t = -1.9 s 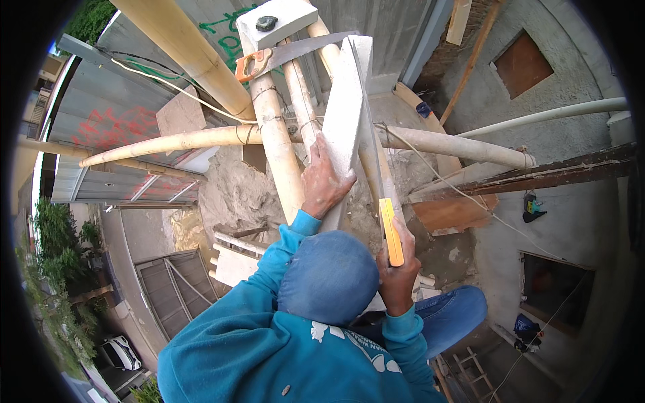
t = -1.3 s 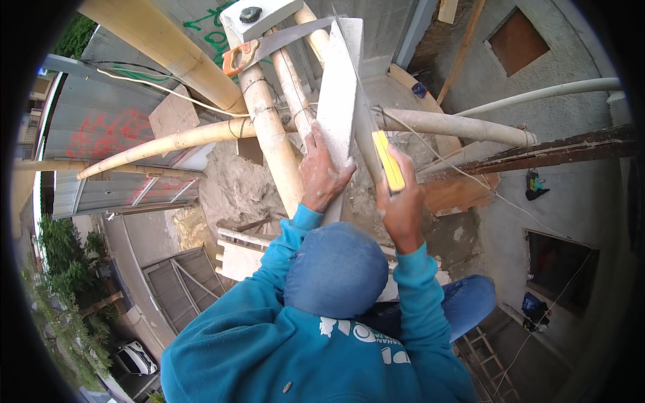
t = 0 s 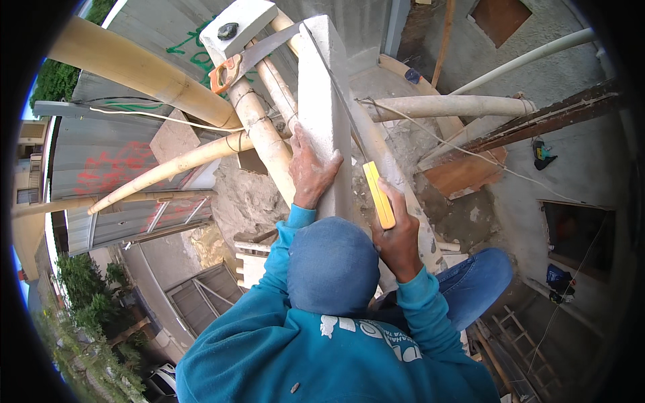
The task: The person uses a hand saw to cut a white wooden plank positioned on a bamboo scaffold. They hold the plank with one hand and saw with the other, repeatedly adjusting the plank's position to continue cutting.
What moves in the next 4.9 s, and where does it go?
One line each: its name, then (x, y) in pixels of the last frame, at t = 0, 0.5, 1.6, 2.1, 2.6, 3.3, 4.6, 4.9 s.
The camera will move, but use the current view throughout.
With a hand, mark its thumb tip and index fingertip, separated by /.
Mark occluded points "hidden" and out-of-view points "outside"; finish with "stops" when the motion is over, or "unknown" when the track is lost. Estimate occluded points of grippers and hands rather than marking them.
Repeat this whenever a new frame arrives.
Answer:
yellow-handled hand saw: (367, 161) (372, 157) (382, 167) (382, 166) (380, 167) (372, 92) (382, 143) (382, 150)
long white plank: (322, 109) (330, 107) (336, 97) (336, 95) (331, 94) (348, 97) stops
left hand: (343, 153)/(297, 124) (346, 152)/(301, 119) (351, 137)/(312, 98) (353, 137)/(317, 99) (351, 141)/(315, 101) (368, 137)/(332, 97) (359, 142)/(327, 99) (357, 138)/(324, 95)
right hand: (376, 199)/(382, 165) (376, 196)/(386, 165) (392, 217)/(398, 177) (381, 205)/(394, 167) (387, 208)/(394, 169) (377, 127)/(384, 94) (384, 186)/(398, 148) (380, 189)/(395, 150)

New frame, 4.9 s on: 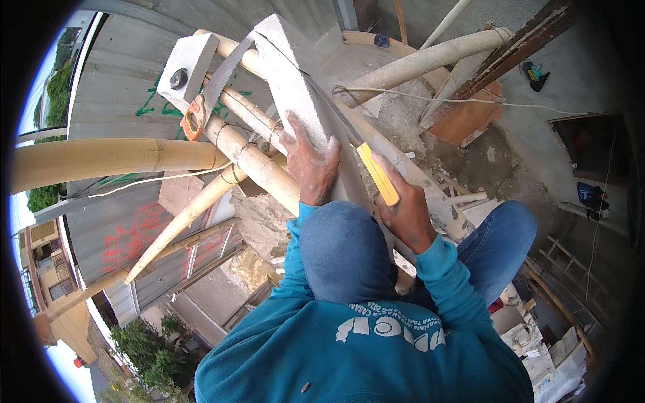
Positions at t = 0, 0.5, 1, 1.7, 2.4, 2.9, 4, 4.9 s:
yellow-handled hand saw: (361, 145) (370, 155) (370, 166) (350, 104) (374, 150) (371, 150) (377, 170) (377, 164)
long white plank: (306, 107) (311, 109) (309, 111) (324, 115) (317, 106) (314, 107) stops
left hand: (335, 139)/(287, 111) (336, 141)/(287, 114) (335, 141)/(286, 115) (350, 144)/(301, 114) (340, 142)/(293, 110) stops
right hand: (373, 184)/(373, 140) (378, 194)/(377, 151) (382, 204)/(383, 166) (362, 136)/(361, 103) (391, 195)/(390, 154) (382, 189)/(382, 147) (386, 201)/(388, 159) (384, 201)/(386, 158)

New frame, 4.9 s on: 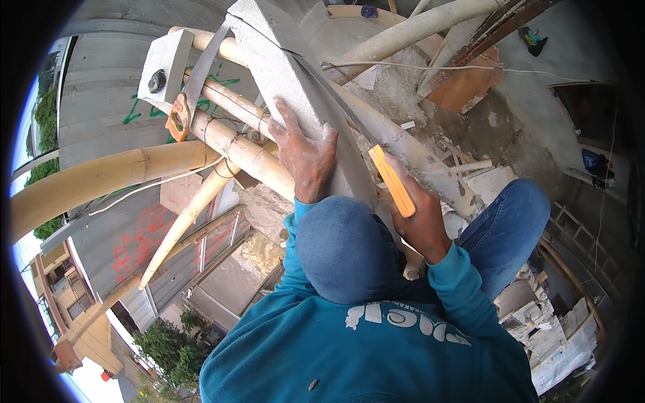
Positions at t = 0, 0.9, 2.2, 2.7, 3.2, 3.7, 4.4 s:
yellow-handled hand saw: (373, 147) (348, 99) (350, 74) (355, 80) (352, 70) (362, 75) (388, 72)
long white plank: (298, 97) (304, 90) (317, 80) (319, 81) (317, 77) (304, 69) (314, 92)
left hand: (329, 129)/(274, 99) (338, 126)/(283, 94) (351, 128)/(298, 93) (350, 126)/(297, 89) (356, 126)/(303, 90) (360, 117)/(301, 87) (367, 106)/(308, 81)
right hand: (384, 187)/(383, 140) (369, 143)/(362, 98) (361, 116)/(360, 77) (370, 125)/(368, 86) (367, 111)/(362, 74) (374, 95)/(357, 64) (390, 99)/(400, 100)

